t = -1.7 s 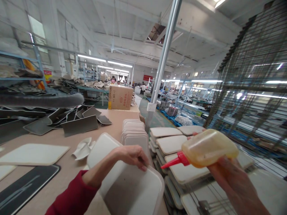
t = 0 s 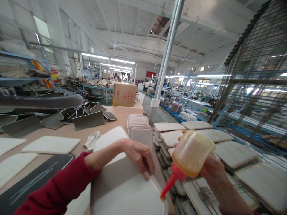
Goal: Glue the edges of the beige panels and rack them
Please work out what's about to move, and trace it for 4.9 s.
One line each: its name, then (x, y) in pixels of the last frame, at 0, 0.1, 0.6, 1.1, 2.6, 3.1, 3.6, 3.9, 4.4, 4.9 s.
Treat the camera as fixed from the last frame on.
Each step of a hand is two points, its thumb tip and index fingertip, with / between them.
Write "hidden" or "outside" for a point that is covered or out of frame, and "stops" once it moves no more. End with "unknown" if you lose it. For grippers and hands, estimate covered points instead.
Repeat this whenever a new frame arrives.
glue bottle with red nozzle: (191, 155) (192, 154) (197, 155) (197, 157) (199, 169) (200, 163) (201, 157) (196, 154) (193, 158) (189, 162)
beige rounded panel: (128, 190) (128, 189) (124, 181) (122, 176) (119, 171) (121, 171) (129, 169) (130, 169) (129, 173) (128, 176)
left hand: (148, 186)/(153, 186) (148, 184)/(152, 184) (145, 165)/(143, 167) (141, 155)/(137, 157) (134, 146)/(134, 148) (133, 141)/(132, 143) (134, 140)/(131, 143) (133, 140)/(130, 143) (132, 144)/(130, 146) (132, 144)/(131, 146)
right hand: (205, 155)/(189, 134) (206, 154)/(191, 134) (207, 156)/(197, 141) (201, 164)/(203, 159) (204, 175)/(200, 161) unknown

